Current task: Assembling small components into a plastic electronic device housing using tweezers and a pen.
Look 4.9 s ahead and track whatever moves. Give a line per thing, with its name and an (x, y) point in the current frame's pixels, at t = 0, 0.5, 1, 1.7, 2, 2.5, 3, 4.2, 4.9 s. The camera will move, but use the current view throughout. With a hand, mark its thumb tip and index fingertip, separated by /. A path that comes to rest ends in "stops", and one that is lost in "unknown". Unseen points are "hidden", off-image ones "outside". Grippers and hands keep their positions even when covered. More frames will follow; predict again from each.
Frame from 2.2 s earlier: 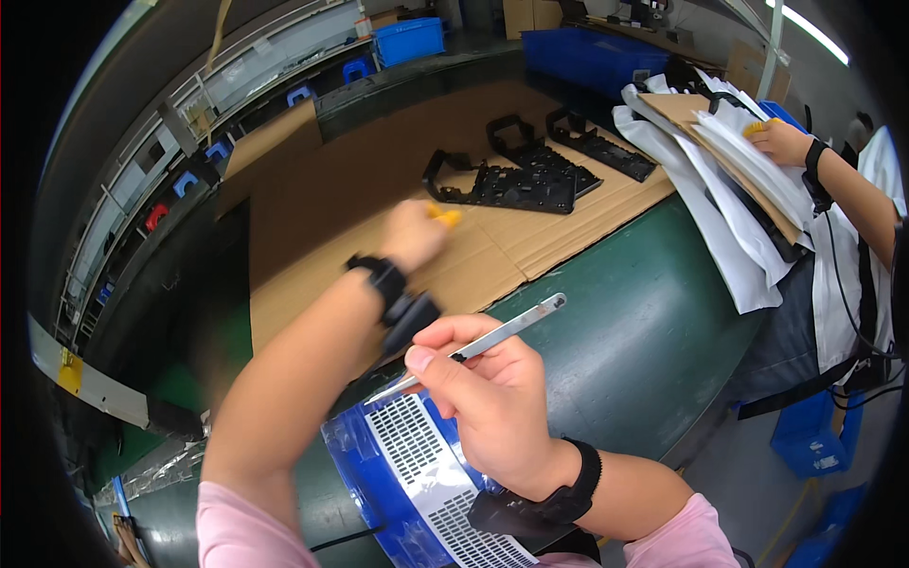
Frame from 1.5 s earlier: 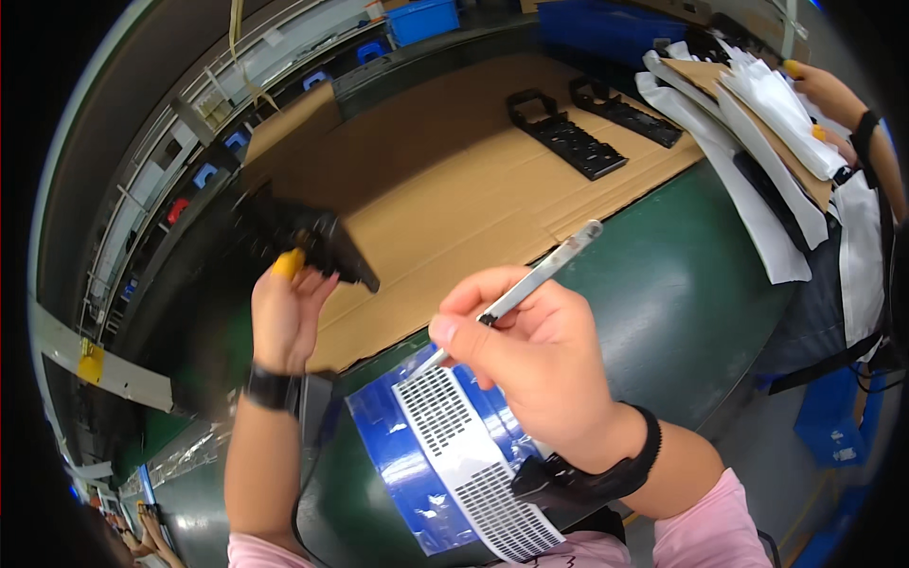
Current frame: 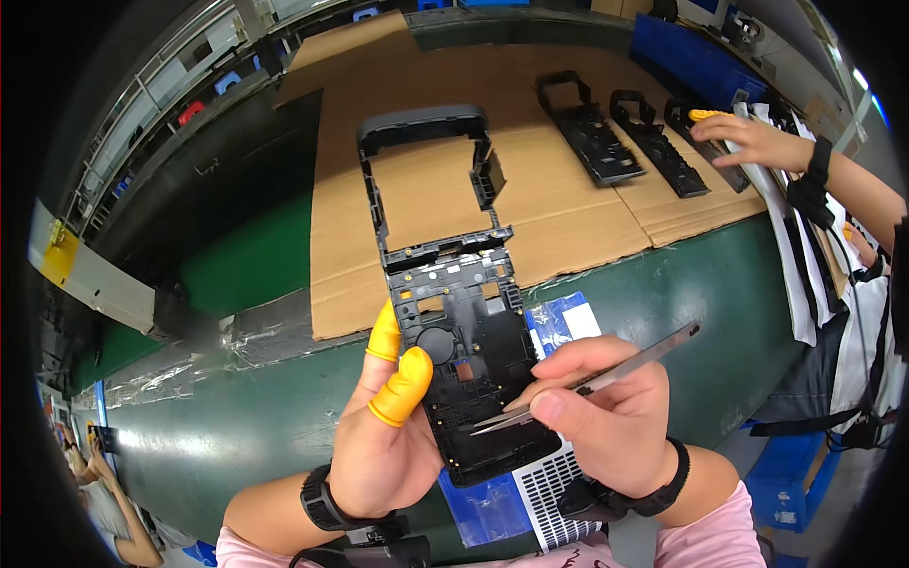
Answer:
metal tweezers: (585, 383) (576, 384) (576, 381) (597, 385) (593, 387) (608, 343) (586, 366) (610, 319) (595, 288)
black plastic device housing: (452, 298) (445, 303) (454, 298) (372, 278) (376, 283) (449, 329) (472, 331) (280, 265) (149, 305)
left hand: (415, 356)/(412, 290) (423, 358)/(421, 292) (479, 437)/(414, 294) (322, 315)/(338, 262) (339, 315)/(345, 255) (421, 349)/(434, 301) (453, 377)/(454, 316) (320, 265)/(302, 224) unknown
right hand: (540, 409)/(537, 367) (531, 401)/(533, 368) (530, 397)/(530, 366) (560, 396)/(561, 390) (559, 398)/(557, 390) (578, 365)/(582, 334) (542, 383)/(543, 355) (588, 320)/(589, 303) (576, 279)/(563, 286)

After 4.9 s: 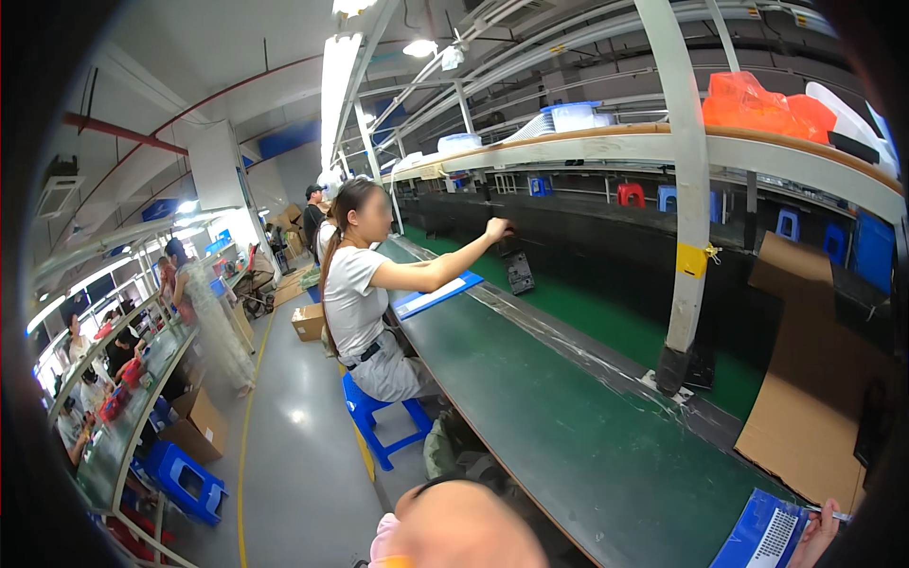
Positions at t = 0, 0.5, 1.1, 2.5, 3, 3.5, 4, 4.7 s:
metal tweezers: (831, 513) (825, 521) (827, 523) (832, 517) hidden (827, 523) (793, 558) (820, 517)
black plastic device housing: (873, 428) (873, 428) (873, 428) (873, 428) (868, 426) (839, 442) (816, 427) (804, 469)
left hand: outside (482, 559)/outside (720, 391)/(737, 437) (812, 455)/(815, 454) (861, 433)/(852, 429) (805, 459)/(820, 436) (792, 429)/(799, 405) (791, 454)/(802, 469)

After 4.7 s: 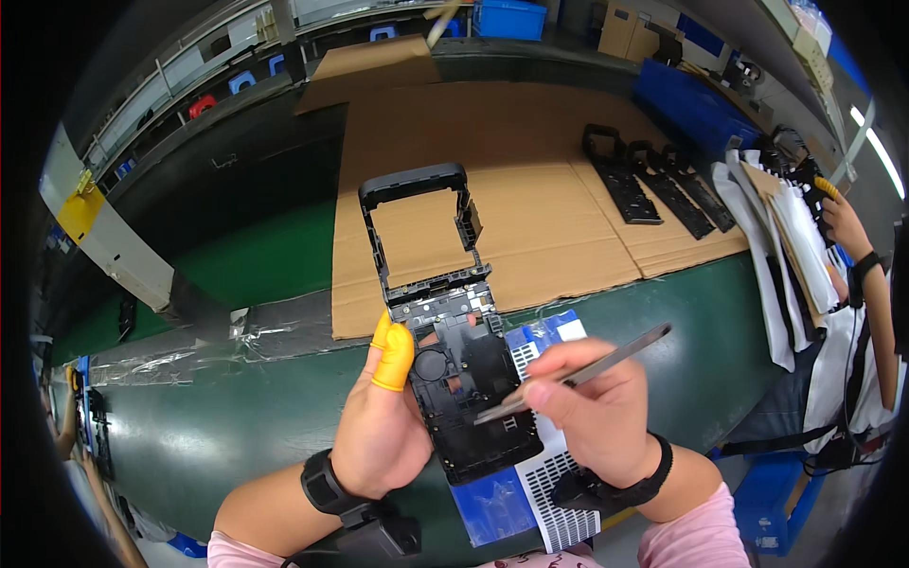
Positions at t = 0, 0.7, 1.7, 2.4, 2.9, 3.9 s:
metal tweezers: (575, 376) (552, 390) (558, 387) (575, 391) (599, 372) hidden
black plastic device housing: (447, 324) (444, 325) (451, 314) (395, 297) (424, 311) hidden
left hand: (394, 322)/(453, 308) (405, 339)/(419, 307) (470, 433)/(417, 309) (388, 327)/(367, 269) (382, 319)/(419, 295) unknown
right hand: (532, 395)/(531, 362) (514, 408)/(514, 382) (515, 403)/(516, 377) (546, 402)/(544, 393) (574, 383)/(572, 353) unknown

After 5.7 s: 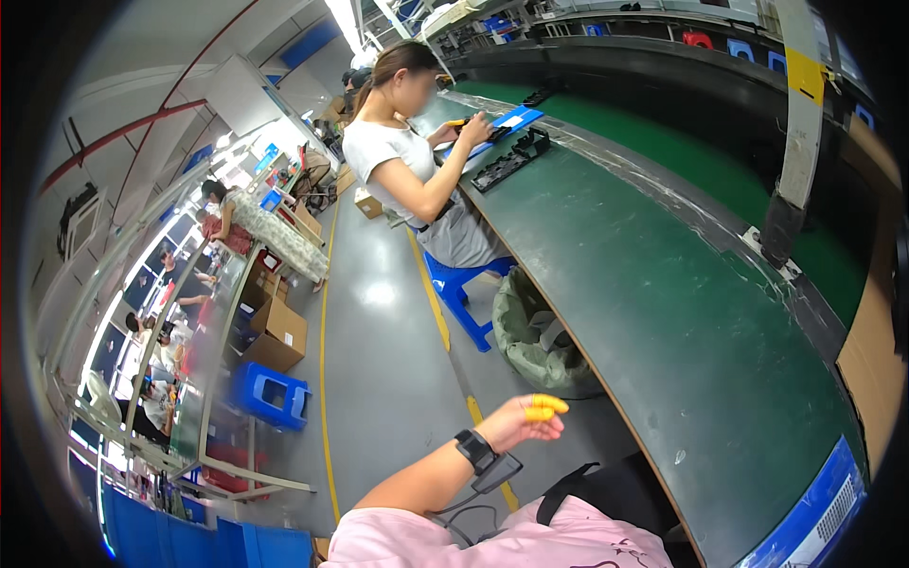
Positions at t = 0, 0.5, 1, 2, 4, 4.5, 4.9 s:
left hand: (549, 420)/(562, 415) (510, 493)/(498, 500) (567, 448)/(574, 441) unknown

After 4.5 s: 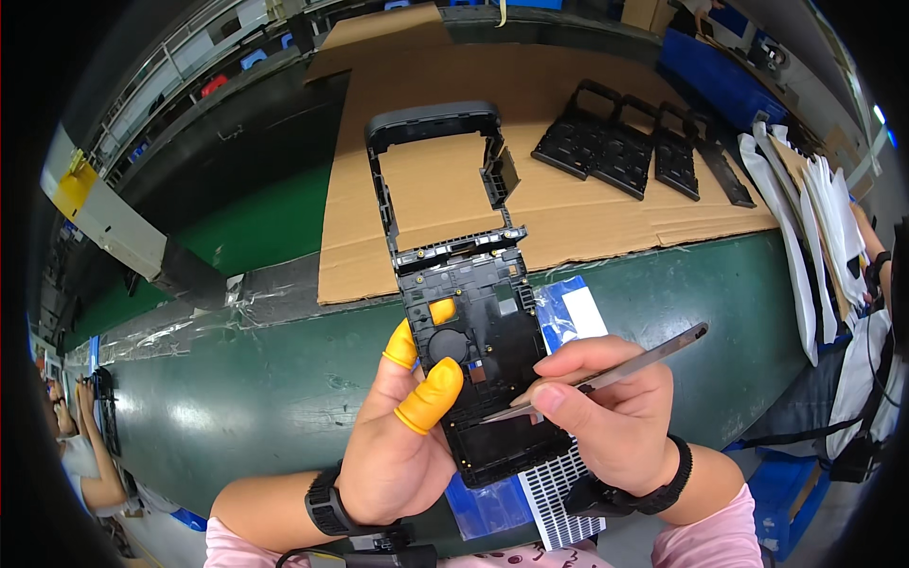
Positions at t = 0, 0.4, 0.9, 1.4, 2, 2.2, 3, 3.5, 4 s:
metal tweezers: (591, 382) (595, 381) (602, 359) (597, 361) (586, 372) (588, 373) (585, 367) (622, 346) (619, 318)
black plastic device housing: (463, 291) (486, 281) (374, 246) (366, 266) (441, 325) (435, 332) (465, 321) (327, 214) (272, 168)
black plastic device housing: hidden hidden hidden hidden hidden hidden (624, 197) (624, 197) (568, 185)
left hand: (453, 368)/(449, 305) (489, 441)/(437, 305) (295, 267)/(348, 241) (333, 282)/(369, 245) (431, 349)/(452, 313) (431, 353)/(461, 319) (480, 419)/(453, 308) (339, 180)/(322, 160) (496, 168)/(491, 183)
right hand: (543, 396)/(545, 364) (541, 400)/(542, 364) (561, 372)/(560, 357) (559, 372)/(557, 361) (543, 387)/(543, 352) (546, 387)/(545, 352) (538, 379)/(540, 348) (571, 359)/(572, 328) (570, 329)/(569, 311)

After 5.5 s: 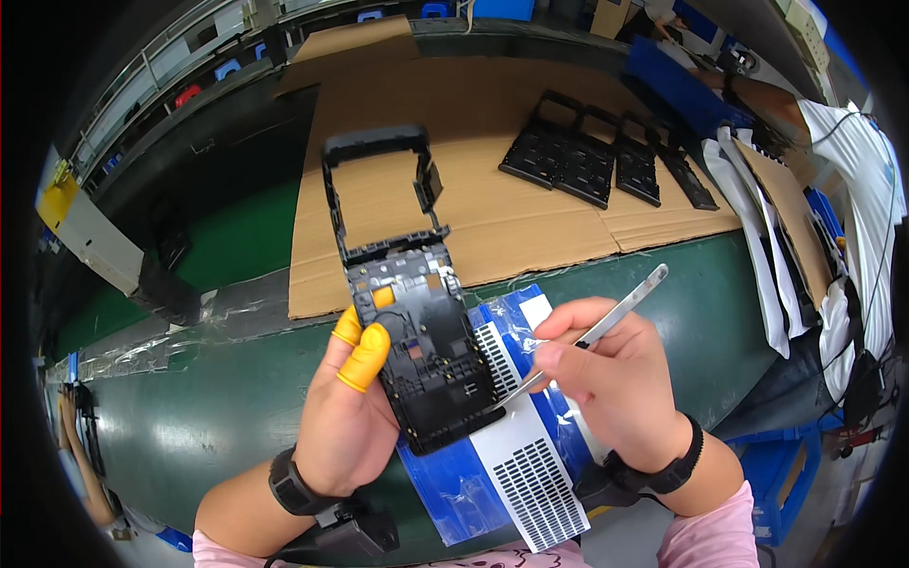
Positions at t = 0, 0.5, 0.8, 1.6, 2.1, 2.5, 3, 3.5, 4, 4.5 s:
metal tweezers: (585, 338) (556, 376) (552, 380) (596, 315) (583, 337) (586, 339) (554, 370) stops
black plastic device housing: (405, 291) (413, 281) (414, 283) (414, 270) (401, 246) (411, 262) (421, 308) stops
left hand: (374, 327)/(399, 292) (392, 349)/(421, 314) (396, 352)/(413, 313) (423, 400)/(374, 287) (370, 326)/(344, 263) (334, 299)/(370, 276) (416, 361)/(431, 319) (422, 371)/(435, 324) stops
right hand: (547, 357)/(545, 332) (512, 394)/(513, 360) (509, 397)/(510, 362) (562, 329)/(561, 296) (549, 351)/(547, 335) (554, 351)/(549, 335) (511, 383)/(511, 353) stops

